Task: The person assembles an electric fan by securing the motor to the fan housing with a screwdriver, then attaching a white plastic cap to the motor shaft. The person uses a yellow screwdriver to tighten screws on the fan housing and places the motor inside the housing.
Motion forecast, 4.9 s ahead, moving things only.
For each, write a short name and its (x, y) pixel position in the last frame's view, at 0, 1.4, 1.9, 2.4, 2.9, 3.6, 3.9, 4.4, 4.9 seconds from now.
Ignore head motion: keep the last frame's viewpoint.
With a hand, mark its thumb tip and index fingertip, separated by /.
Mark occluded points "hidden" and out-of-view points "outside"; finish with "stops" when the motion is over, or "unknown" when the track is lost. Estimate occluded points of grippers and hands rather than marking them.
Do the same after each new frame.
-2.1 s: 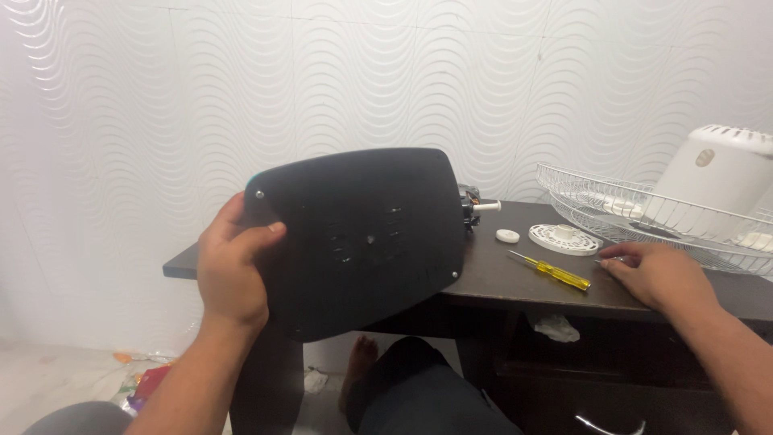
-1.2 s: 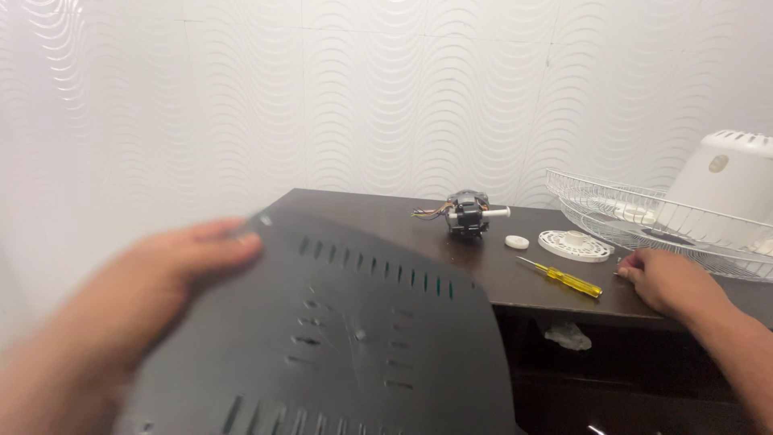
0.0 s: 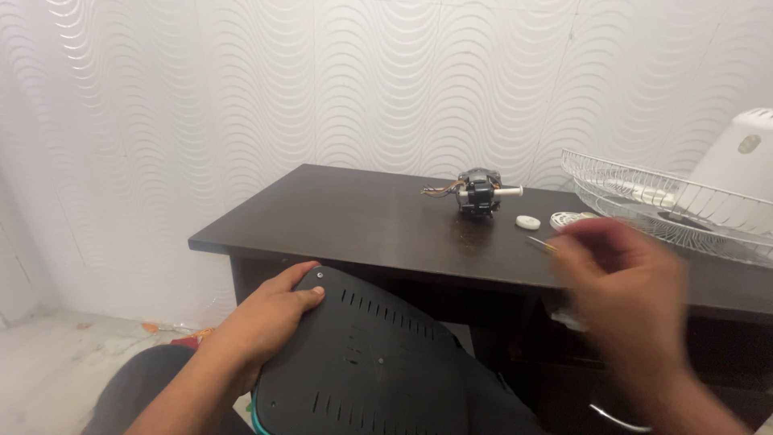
black and teal fan base: (374, 360) (370, 322) (365, 320) (369, 322) (374, 323) (334, 365) (226, 345) (281, 56) (368, 128)
yellow screwdriver: (543, 244) (543, 244) (543, 244) (543, 244) (543, 244) (543, 244) (559, 255) (569, 261) (556, 200)
small silver screw: (546, 248) (292, 407) (296, 407) (300, 409) (291, 415) (279, 423) (255, 319) (219, 162) (351, 205)
left hand: (320, 288)/(321, 275) (328, 286)/(329, 272) (329, 286)/(330, 273) (331, 286)/(332, 274) (332, 286)/(335, 280) (317, 276)/(314, 281) (186, 234)/(185, 238) (153, 15)/(160, 2) (302, 113)/(293, 94)
right hand: (565, 255)/(567, 248) (308, 417)/(304, 404) (301, 422)/(311, 407) (305, 419)/(317, 403) (310, 419)/(327, 409) (353, 351)/(380, 368) (538, 240)/(531, 252) (583, 252)/(601, 241) (554, 206)/(554, 207)

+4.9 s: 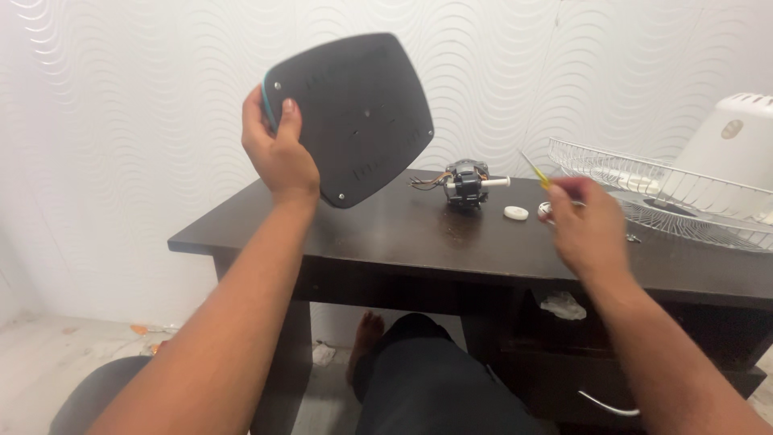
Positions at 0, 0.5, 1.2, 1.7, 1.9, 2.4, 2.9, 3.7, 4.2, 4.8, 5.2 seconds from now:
black and teal fan base: (356, 116) (374, 163) (364, 149) stops
yellow screwdriver: (548, 186) (424, 204) (393, 213) (393, 215) (390, 218) (394, 215) (397, 213) (401, 210) (391, 215) (391, 214) (399, 210)
small silver screw: (342, 196) (352, 224) (330, 206) (347, 210) stops
left hand: (288, 101)/(278, 81) (334, 138)/(313, 125) (337, 153)/(343, 161) (348, 165)/(349, 163) (348, 166)/(348, 165) stops
right hand: (546, 192)/(546, 194) (415, 204)/(417, 196) (384, 219)/(382, 203) (384, 222)/(381, 207) (383, 223)/(382, 209) (382, 217)/(393, 211) (385, 214)/(395, 208) (395, 210)/(402, 203) (396, 209)/(407, 217) (395, 209)/(402, 209) (393, 215)/(400, 206)

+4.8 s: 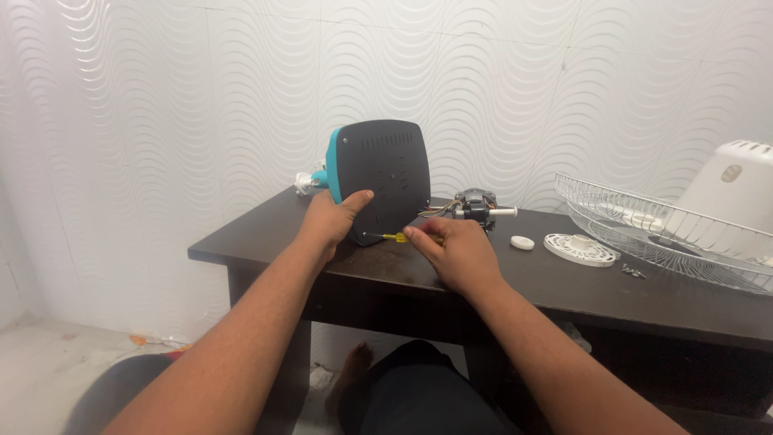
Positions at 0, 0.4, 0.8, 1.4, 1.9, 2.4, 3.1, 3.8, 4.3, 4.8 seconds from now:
black and teal fan base: (383, 179) (382, 179) (384, 178) (384, 178) (381, 178) (379, 179) (371, 176) (377, 181) (372, 183) (360, 180)
yellow screwdriver: (405, 238) (413, 234) (411, 236) (412, 239) (409, 242) (383, 233) (393, 234) (539, 258) stops
small silver screw: (365, 233) (364, 233) (366, 232) (365, 233) (365, 233) (356, 234) (339, 231) (332, 234) (325, 231) hidden
left hand: (368, 193)/(366, 194) (367, 193)/(365, 194) (369, 191)/(366, 196) (369, 192)/(366, 198) (371, 194)/(367, 199) (363, 194)/(358, 200) (348, 188)/(344, 191) (344, 184)/(330, 194) (341, 185)/(327, 193) (314, 175)/(300, 184)
right hand: (409, 233)/(415, 234) (407, 239)/(413, 231) (406, 241)/(417, 228) (404, 241)/(414, 232) (400, 247)/(405, 236) (381, 227)/(386, 239) (400, 227)/(391, 231) (563, 260)/(569, 256) (644, 281)/(653, 270) (650, 269)/(660, 267)

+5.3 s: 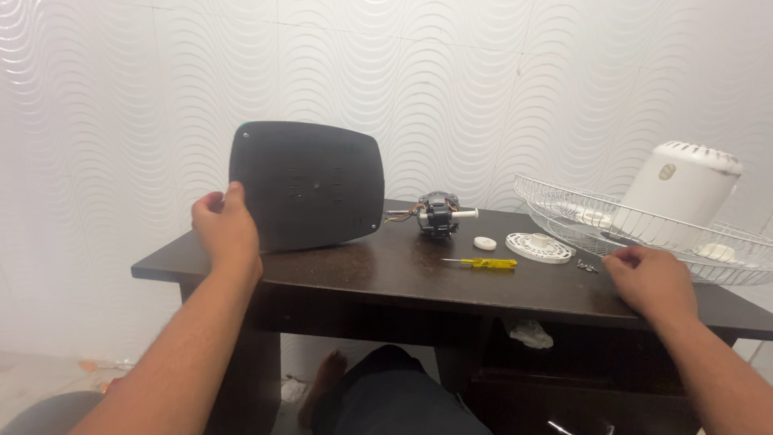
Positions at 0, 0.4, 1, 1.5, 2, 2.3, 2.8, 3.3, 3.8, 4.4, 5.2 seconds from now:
black and teal fan base: (309, 186) (310, 187) (315, 185) (312, 186) (330, 179) (331, 176) stops
metal fan motor with wires: (438, 214) (438, 214) (438, 214) (438, 214) (438, 214) (434, 211) (442, 208) (446, 212) (444, 182) (379, 242) (377, 239)
left hand: (234, 184)/(220, 194) (227, 192)/(219, 196) (240, 200)/(231, 195) (259, 216)/(237, 199) (279, 201)/(255, 195) (288, 199)/(253, 188) (292, 207)/(260, 197) (287, 207)/(258, 195) (298, 193)/(268, 181) (364, 212)/(357, 213) (366, 205)/(365, 214)
right hand: (607, 260)/(618, 261) (626, 261)/(636, 264) (619, 263)/(626, 266) (613, 263)/(621, 264) (463, 212)/(485, 192) (409, 219)/(451, 184) (418, 213)/(466, 203) (445, 194)/(479, 202) (472, 173)/(485, 176) (417, 194)/(388, 209) (470, 213)/(477, 209)

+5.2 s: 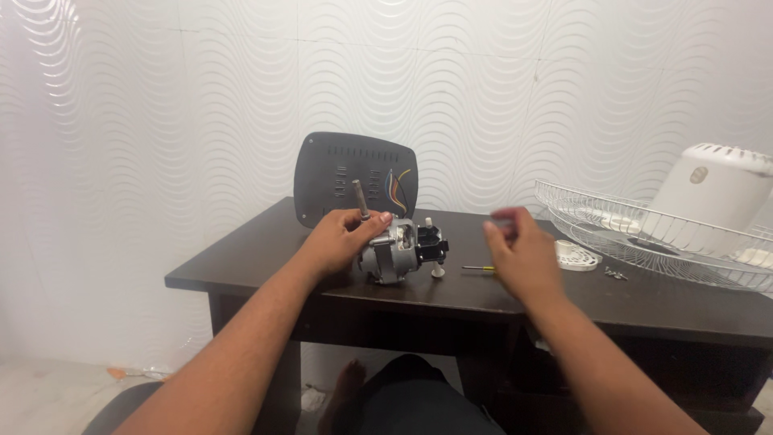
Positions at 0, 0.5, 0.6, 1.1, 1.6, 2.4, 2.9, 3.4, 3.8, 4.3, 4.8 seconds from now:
metal fan motor with wires: (397, 250) (391, 249) (391, 249) (390, 247) (388, 249) stops
small round white plastic cap: (504, 256) (504, 256) (498, 253) (509, 261) (513, 264) (457, 211) (421, 229) stops
left hand: (387, 217)/(386, 225) (375, 210)/(363, 242) (373, 208)/(360, 243) (375, 212)/(363, 242) (373, 213)/(361, 241) (373, 217)/(357, 242) stops
right hand: (490, 225)/(497, 221) (517, 254)/(505, 237) (507, 253)/(497, 244) (511, 260)/(519, 256) (515, 264)/(514, 240) (454, 221)/(463, 196) (417, 241)/(422, 215) (416, 240)/(421, 219) (415, 240)/(423, 225) (408, 243)/(426, 228) (410, 243)/(429, 232)

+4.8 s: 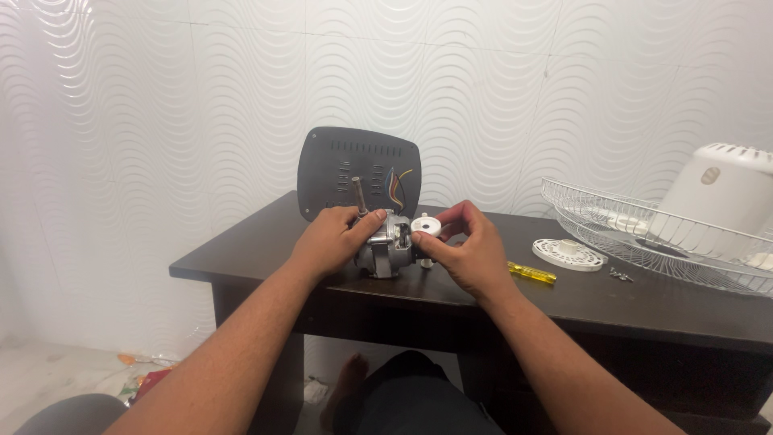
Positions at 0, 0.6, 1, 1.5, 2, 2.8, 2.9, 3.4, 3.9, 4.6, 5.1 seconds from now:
right hand: (416, 237)/(436, 227) (422, 237)/(433, 227) (418, 237)/(436, 230) (420, 241)/(431, 221) (416, 242)/(422, 220) (449, 226)/(454, 216) (493, 227)/(493, 224) (640, 283)/(646, 271) (624, 282)/(626, 275) (626, 273)/(635, 267) (531, 234)/(533, 231)

